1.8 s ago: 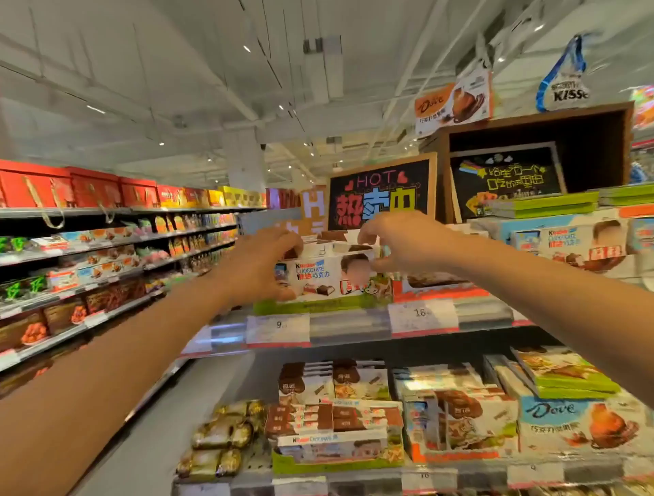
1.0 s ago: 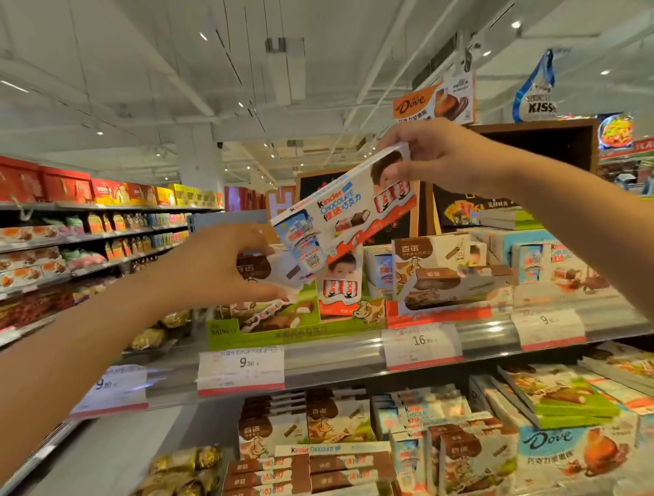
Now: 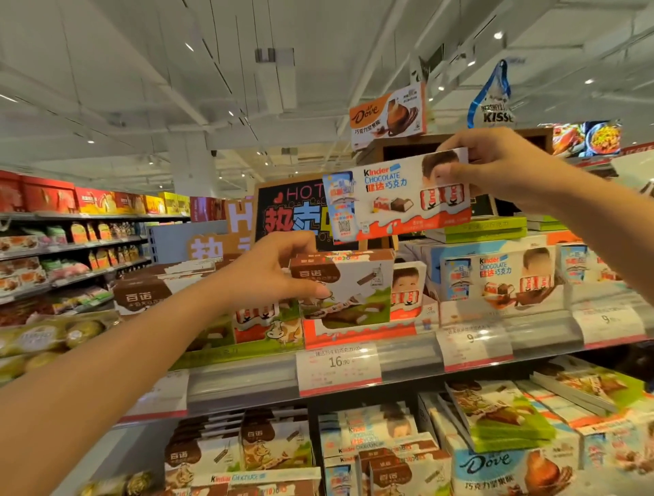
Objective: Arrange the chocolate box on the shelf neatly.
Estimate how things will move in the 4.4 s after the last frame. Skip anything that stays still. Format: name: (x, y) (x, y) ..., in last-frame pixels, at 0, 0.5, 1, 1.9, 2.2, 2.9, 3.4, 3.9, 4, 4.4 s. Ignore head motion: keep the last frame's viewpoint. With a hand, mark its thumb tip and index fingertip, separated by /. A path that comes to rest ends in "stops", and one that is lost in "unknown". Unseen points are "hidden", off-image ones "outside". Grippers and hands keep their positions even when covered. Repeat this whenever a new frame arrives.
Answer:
white and red Kinder chocolate box: (399, 196) (373, 223) (360, 282) (335, 281) stops
green and white cow chocolate box: (343, 290) (278, 228) (249, 237) (252, 266) (271, 219) (275, 206) (301, 186) (249, 275) (245, 279) (257, 304)
white and red Kinder chocolate box: (250, 320) (250, 320) (250, 320) (250, 320) (250, 320) (239, 309) (203, 232) (209, 176) (228, 183) (256, 221)
left hand: (331, 288)/(314, 270) (265, 221)/(264, 196) (240, 227)/(237, 208) (201, 307)/(200, 273) (201, 277)/(196, 286) (223, 312)/(219, 302) (209, 250)/(173, 237) (202, 188)/(163, 174) (217, 195)/(183, 177) (252, 229)/(219, 220)
right hand: (433, 168)/(426, 161) (401, 197)/(395, 191) (385, 267)/(384, 259) (261, 240)/(247, 224) (292, 198)/(284, 182) (296, 178)/(289, 160) (315, 158)/(315, 136) (251, 242)/(251, 233) (243, 249)/(239, 231) (303, 235)/(287, 210)

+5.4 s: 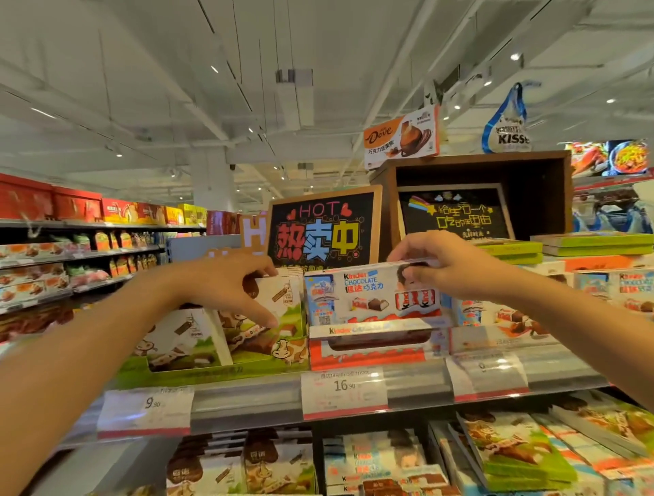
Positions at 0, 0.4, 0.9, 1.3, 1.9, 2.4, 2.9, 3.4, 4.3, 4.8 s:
stack of green and white cow chocolate boxes: (504, 252) (504, 252) (504, 252) (504, 252) (504, 252) (504, 252) (504, 252) (481, 254) (498, 249) (460, 213)
stack of green and white cow chocolate boxes: (595, 243) (595, 243) (595, 243) (595, 243) (595, 243) (595, 243) (595, 243) (576, 245) (574, 245) (572, 224)
left hand: (282, 323)/(284, 277) (263, 306)/(276, 282) (252, 302)/(241, 293) (258, 309)/(261, 296) (203, 306)/(191, 309) (236, 256)/(235, 260) (412, 245)/(399, 245) (533, 230)/(453, 239) (526, 242)/(467, 258) (452, 207)/(449, 209)
right hand: (397, 272)/(387, 267) (396, 270)/(385, 266) (367, 290)/(387, 284) (352, 293)/(350, 294) (337, 284)/(310, 252) (331, 274)/(314, 242) (516, 209)/(500, 209) (559, 232)/(576, 234) (562, 237)/(572, 245) (577, 217)/(577, 219)

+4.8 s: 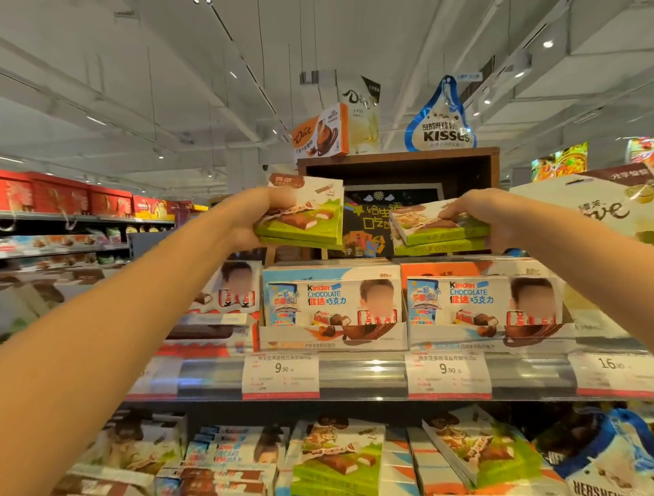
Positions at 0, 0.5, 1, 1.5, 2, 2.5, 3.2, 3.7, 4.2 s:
stack of green and white cow chocolate boxes: (300, 213) (173, 209) (17, 236) outside outside outside (40, 275) (122, 197) (95, 200)
stack of green and white cow chocolate boxes: (439, 227) (301, 207) (166, 217) (87, 251) (84, 287) (79, 285) (76, 309) stops
left hand: (297, 206)/(299, 208) (166, 203)/(173, 203) (10, 210)/(35, 220) outside outside/(18, 296) outside/(13, 302) (27, 260)/(61, 251) (65, 308)/(97, 269) (68, 306)/(92, 273)
right hand: (438, 219)/(444, 222) (303, 197)/(305, 197) (172, 207)/(175, 195) (94, 250)/(106, 213) (88, 293)/(112, 223) (94, 287)/(113, 241) (25, 269)/(57, 234) (114, 180)/(128, 157) (95, 184)/(99, 154)

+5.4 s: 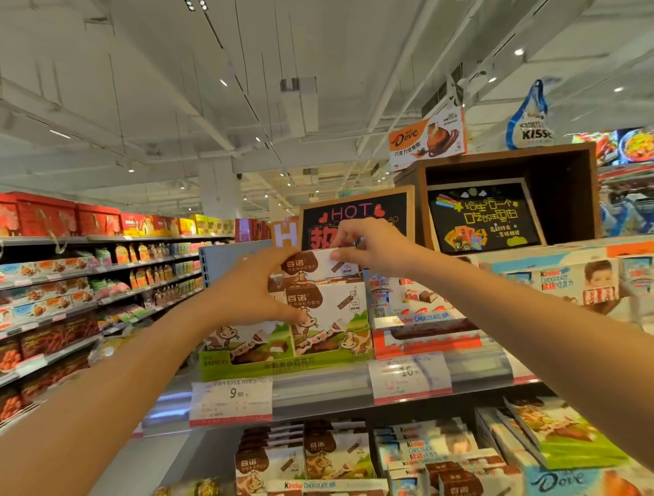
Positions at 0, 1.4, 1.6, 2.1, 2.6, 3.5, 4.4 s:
white and red Kinder chocolate box: (562, 286) (565, 289) (567, 291) (567, 217) (441, 281) (445, 294) (436, 315)
white and red Kinder chocolate box: hidden outside outside outside (599, 214) (486, 187) (448, 257)
left hand: (313, 313)/(307, 242) (577, 288)/(556, 265) (573, 285)/(552, 267) (551, 204)/(554, 193) (435, 271)/(442, 262) (467, 315)/(455, 273) (426, 306)/(419, 265)
right hand: (328, 253)/(333, 251) (652, 271)/(630, 257) (646, 269)/(628, 256) outside/(642, 168) (565, 183)/(555, 180) (477, 154)/(479, 149) (440, 261)/(415, 236)

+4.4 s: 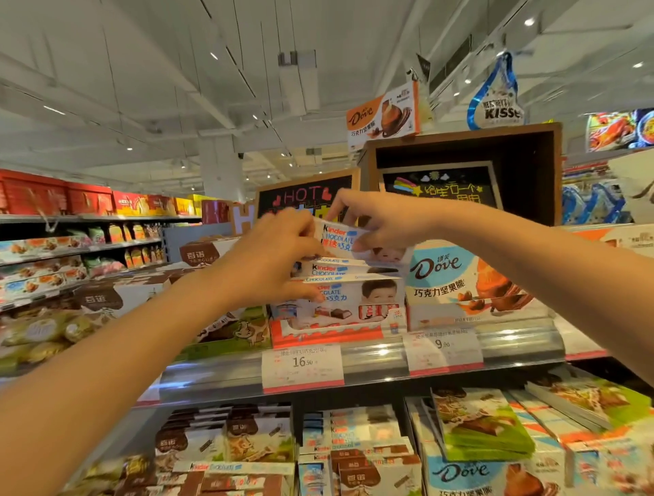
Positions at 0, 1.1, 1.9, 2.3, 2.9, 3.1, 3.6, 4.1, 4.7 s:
white and red Kinder chocolate box: (353, 245) (349, 263) hidden hidden hidden hidden hidden hidden hidden
blue and white Dove chocolate box: (472, 279) (472, 279) (482, 260) (530, 192) (637, 174) (644, 167) outside (624, 225) (614, 265)
orange and white Dove chocolate box: (611, 241) (611, 241) (611, 241) (611, 241) (630, 262) (644, 258) (639, 198) (499, 235) (490, 269)
left hand: (325, 296)/(328, 253) (379, 281)/(373, 234) (487, 265)/(441, 229) (468, 212)/(428, 199) (558, 260)/(544, 240) (560, 253)/(551, 230) (550, 174)/(557, 155) (436, 211)/(448, 197) (464, 282)/(457, 240)
right hand: (349, 249)/(324, 223) (456, 220)/(441, 215) (484, 247)/(483, 225) (545, 167)/(537, 149) (645, 154)/outside (650, 147)/outside outside (620, 199)/(608, 186) (601, 245)/(572, 218)

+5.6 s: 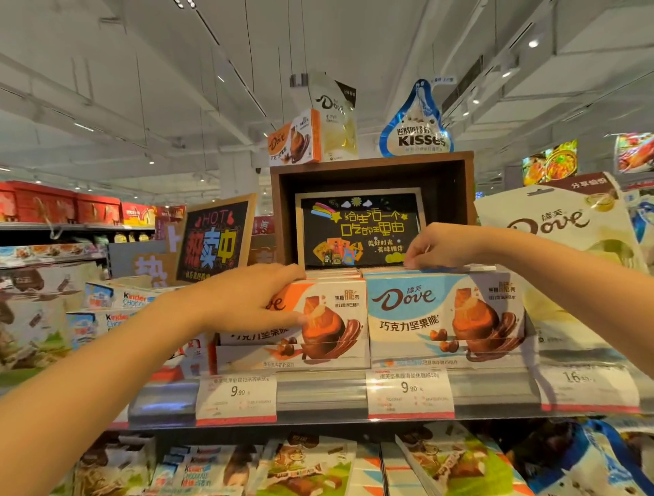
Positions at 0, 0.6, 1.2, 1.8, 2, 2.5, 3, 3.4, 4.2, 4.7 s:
orange and white Dove chocolate box: (293, 320) (288, 333) (288, 333) (288, 333) (288, 333) (288, 333) (288, 333) (288, 333) hidden hidden
orange and white Dove chocolate box: (399, 270) (416, 266) (397, 172) (300, 267) (293, 290) (297, 285) (297, 285) (294, 284) (286, 324) (283, 322)
left hand: (312, 320)/(316, 283) (306, 319)/(307, 288) (277, 315)/(300, 279) (226, 310)/(257, 260) (219, 304)/(252, 239) (233, 289)/(250, 219) (228, 294)/(254, 243) (216, 295)/(244, 266) (230, 307)/(257, 284) (230, 309)/(249, 281)
right hand: (404, 264)/(401, 272) (400, 256)/(400, 266) (417, 152)/(414, 131) (313, 249)/(305, 219) (295, 269)/(274, 243) (297, 267)/(276, 243) (291, 270)/(275, 247) (297, 263)/(274, 243) (282, 292)/(267, 287) (313, 270)/(310, 274)

